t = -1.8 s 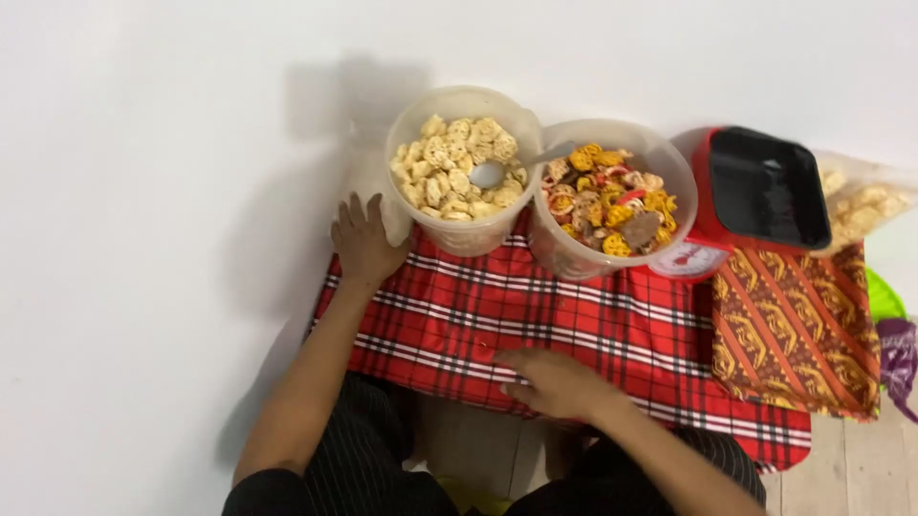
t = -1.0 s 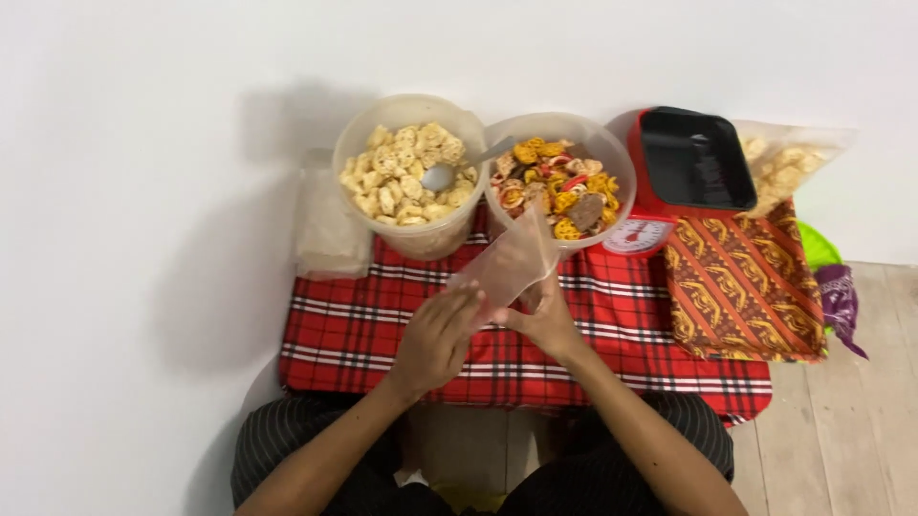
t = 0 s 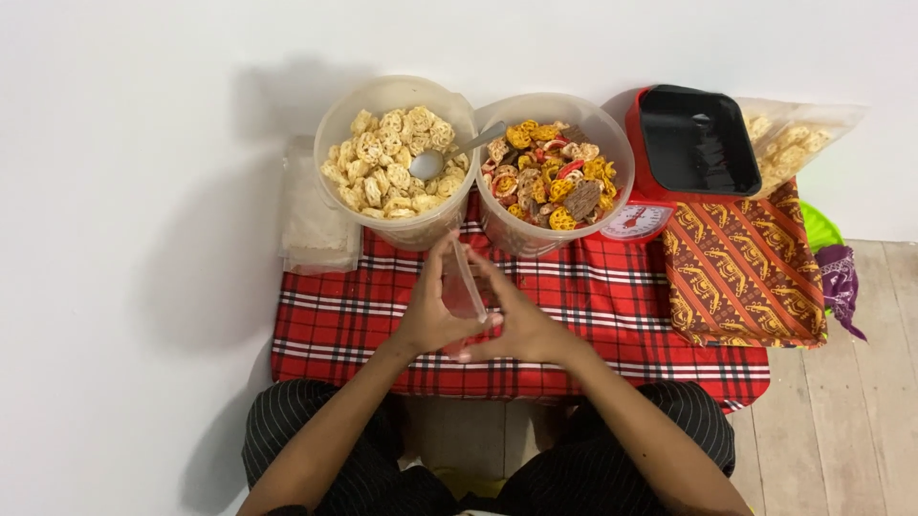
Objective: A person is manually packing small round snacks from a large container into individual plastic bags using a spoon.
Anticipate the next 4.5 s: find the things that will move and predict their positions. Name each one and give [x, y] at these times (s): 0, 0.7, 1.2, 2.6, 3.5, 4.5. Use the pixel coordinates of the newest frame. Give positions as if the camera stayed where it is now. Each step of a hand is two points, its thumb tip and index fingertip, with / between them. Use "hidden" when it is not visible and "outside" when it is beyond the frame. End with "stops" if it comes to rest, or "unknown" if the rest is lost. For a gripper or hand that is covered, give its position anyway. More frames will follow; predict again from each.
clear plastic zip bag: [462, 291] [447, 285] [445, 299] [457, 286] [462, 260] [464, 264]
metal spoon: [460, 149] [460, 149] [460, 149] [460, 149] [407, 121] [431, 121]
left hand: [504, 326]/[459, 230] [490, 318]/[464, 234] [480, 334]/[481, 247] [488, 328]/[480, 243] [499, 292]/[468, 207] [499, 287]/[466, 208]
right hand: [463, 362]/[469, 250] [491, 284]/[481, 267] [495, 316]/[482, 281] [484, 290]/[484, 269] [424, 109]/[423, 109] [456, 104]/[449, 106]

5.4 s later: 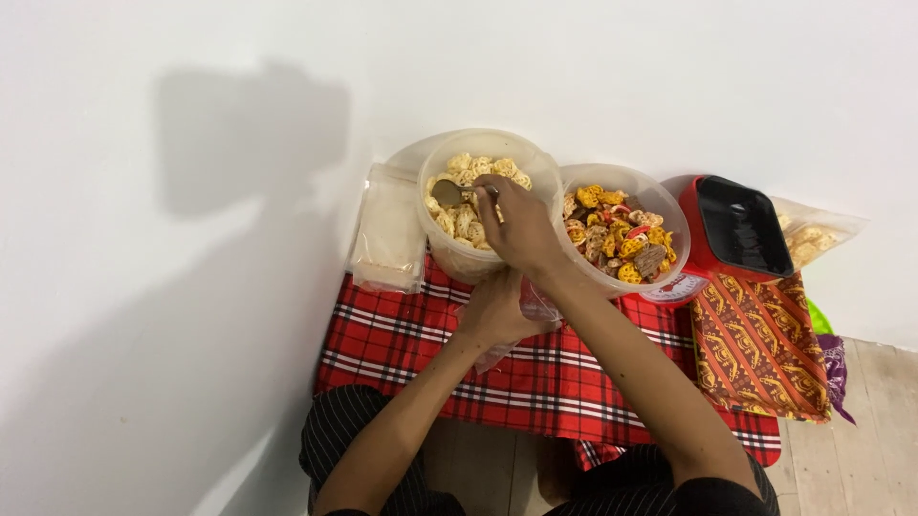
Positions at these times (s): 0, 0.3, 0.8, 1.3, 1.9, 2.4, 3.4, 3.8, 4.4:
clear plastic zip bag: [524, 312] [523, 309] [528, 307] [528, 305] [532, 304] [534, 305] [542, 302] stops
metal spoon: [473, 191] [499, 183] [502, 188] [506, 189] [505, 195] [624, 238] [528, 198] [526, 209] [650, 249]
round pale lattice snack: hidden hidden hidden [450, 207] [453, 212] [566, 255] hidden hidden hidden
round pale lattice snack: hidden hidden hidden hidden hidden [472, 228] [472, 228] [469, 223] [582, 273]
right hand: [476, 193]/[474, 184] [502, 181]/[502, 171] [531, 175]/[519, 177] [542, 175]/[532, 175] [532, 179]/[522, 180] [664, 218]/[652, 217] [558, 188]/[547, 188] [564, 189]/[552, 192] [691, 226]/[673, 229]

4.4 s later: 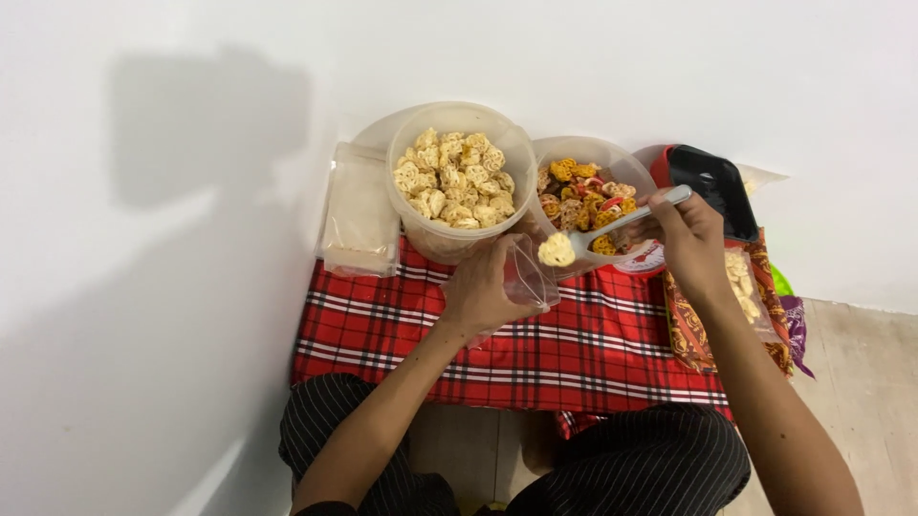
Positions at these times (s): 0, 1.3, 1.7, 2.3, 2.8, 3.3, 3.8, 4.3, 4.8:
clear plastic zip bag: [516, 282] [516, 287] [505, 304] [535, 289] [532, 293] [517, 303] [529, 301] stops
metal spoon: [620, 222] [538, 180] [504, 193] stops
round pale lattice snack: hidden hidden [496, 341] [511, 324] [504, 325] [489, 332] [499, 342] [502, 331] [496, 330]
round pale lattice snack: [555, 251] hidden hidden [510, 297] [523, 301] [518, 318] [528, 330] stops
left hand: [545, 314]/[520, 233] [553, 309]/[515, 232] [549, 291]/[500, 239] [511, 306]/[515, 284] [517, 300]/[520, 286] [523, 298]/[524, 292] [527, 321]/[529, 307] [524, 317]/[525, 303] [521, 313]/[522, 303]
right hand: [658, 198]/[642, 202] [560, 171]/[552, 171] [552, 269]/[566, 251] [524, 337]/[518, 309] [528, 344]/[520, 325] [509, 356]/[508, 333] [542, 308]/[536, 309] [542, 314]/[539, 306] [538, 319]/[532, 311]

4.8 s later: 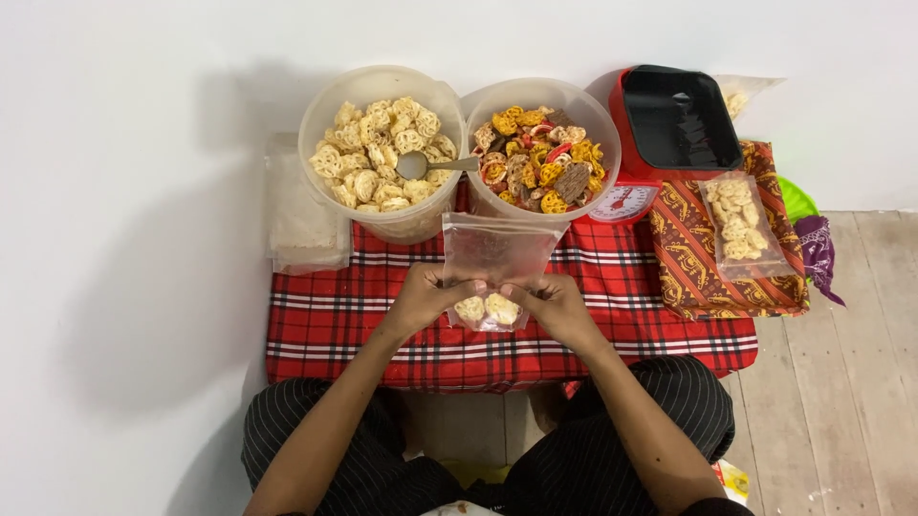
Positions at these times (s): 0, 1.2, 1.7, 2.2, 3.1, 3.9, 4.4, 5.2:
clear plastic zip bag: [496, 271] [443, 302] [440, 305] [446, 302] [446, 302] [445, 299] [439, 301] [431, 305]
metal spoon: [442, 165] [442, 165] [442, 165] [420, 143] [390, 142] [460, 134] [488, 174] [434, 255]
round pale lattice snack: [469, 308] [436, 358] [428, 359] [432, 354] [430, 355] [431, 353] [419, 351] [406, 354]
round pale lattice snack: [502, 308] [467, 341] [458, 345] [459, 342] [459, 343] [458, 341] [450, 342] [437, 348]
round pale lattice snack: hidden hidden hidden hidden hidden [411, 163] [441, 224] [421, 303]
left hand: [483, 291]/[485, 280] [368, 255]/[470, 228] [380, 243]/[472, 229] [405, 236]/[480, 231] [420, 233]/[476, 234] [409, 233]/[479, 229] [392, 245]/[490, 234] [388, 262]/[479, 255]
right hand: [508, 294]/[502, 286] [468, 358]/[465, 325] [515, 258]/[504, 247] [443, 132]/[434, 122] [431, 104]/[425, 108] [508, 97]/[498, 99] [534, 124]/[526, 134] [455, 249]/[444, 243]

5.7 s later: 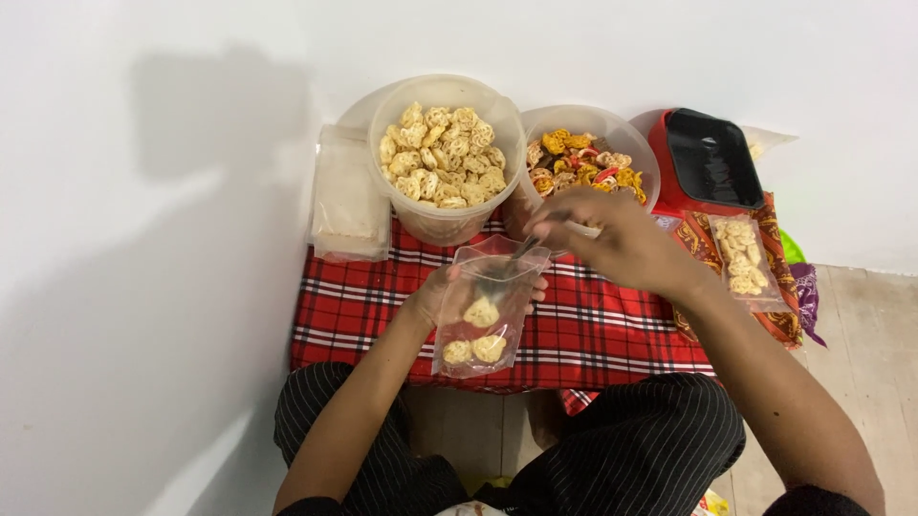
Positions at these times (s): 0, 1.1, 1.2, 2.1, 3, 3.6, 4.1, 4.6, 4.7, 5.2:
metal spoon: [522, 249] [513, 261] [514, 262] [474, 147] [491, 144] [578, 190] [540, 253] [529, 256] [535, 245] [532, 263]
round pale lattice snack: [480, 312] [474, 330] [472, 330] [477, 332] [476, 334] [478, 334] [479, 333] [481, 335] [480, 334] [485, 340]
round pale lattice snack: hidden hidden hidden [422, 158] [434, 166] [520, 239] [490, 308] [501, 316] [497, 314] [508, 329]
left hand: [449, 262]/[532, 263] [446, 263]/[531, 267] [446, 261]/[529, 263] [472, 266]/[542, 269] [471, 262]/[542, 266] [457, 254]/[543, 262] [465, 257]/[539, 262] [472, 258]/[538, 265] [473, 262]/[538, 268] [482, 267]/[541, 274]
right hand: [546, 234]/[531, 234] [544, 245]/[530, 240] [550, 243]/[535, 240] [498, 123]/[492, 127] [534, 121]/[525, 123] [631, 152]/[618, 157] [561, 234]/[546, 229] [556, 236]/[536, 234] [556, 229]/[536, 224] [548, 253]/[532, 249]

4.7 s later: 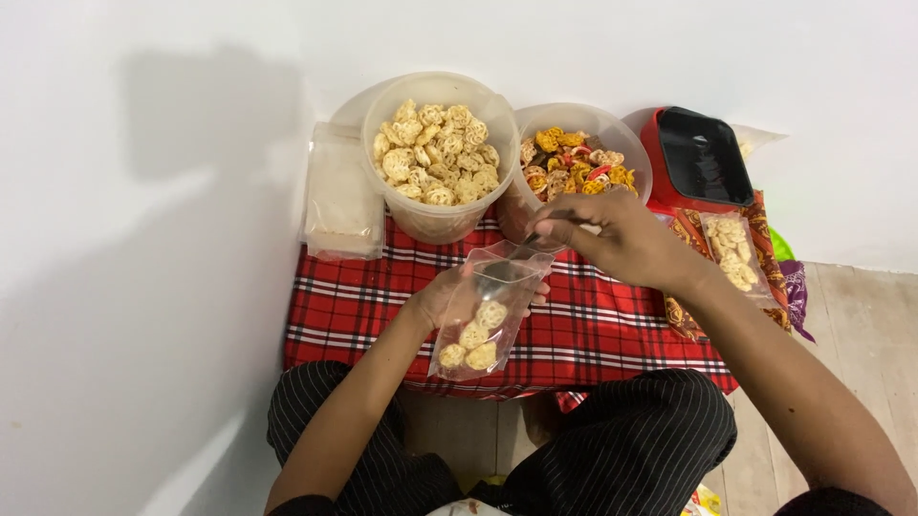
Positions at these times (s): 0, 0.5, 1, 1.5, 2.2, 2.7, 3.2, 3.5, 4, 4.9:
metal spoon: [526, 244] [523, 262] [520, 265] [519, 262] [509, 136] [503, 162] [486, 153] [468, 131] [452, 141] [567, 191]
round pale lattice snack: [491, 314] [501, 328] [497, 328] [500, 333] [499, 333] [500, 334] [501, 337] [501, 336] [500, 340] [495, 335]
round pale lattice snack: hidden hidden hidden hidden [392, 167] [392, 167] [392, 167] [392, 167] [392, 167] [504, 233]
left hand: [466, 261]/[531, 267] [474, 267]/[534, 273] [472, 273]/[530, 269] [472, 287]/[534, 265] [464, 271]/[536, 260] [474, 273]/[544, 267] [474, 275]/[543, 267] [479, 281]/[540, 271] [490, 269]/[520, 271] [452, 256]/[537, 258]
right hand: [547, 227]/[527, 223] [540, 251]/[523, 248] [546, 251]/[529, 254] [543, 245]/[529, 248] [533, 115]/[526, 118] [530, 130]/[524, 139] [514, 121]/[507, 126] [493, 111]/[485, 106] [482, 115]/[471, 119] [619, 148]/[606, 152]

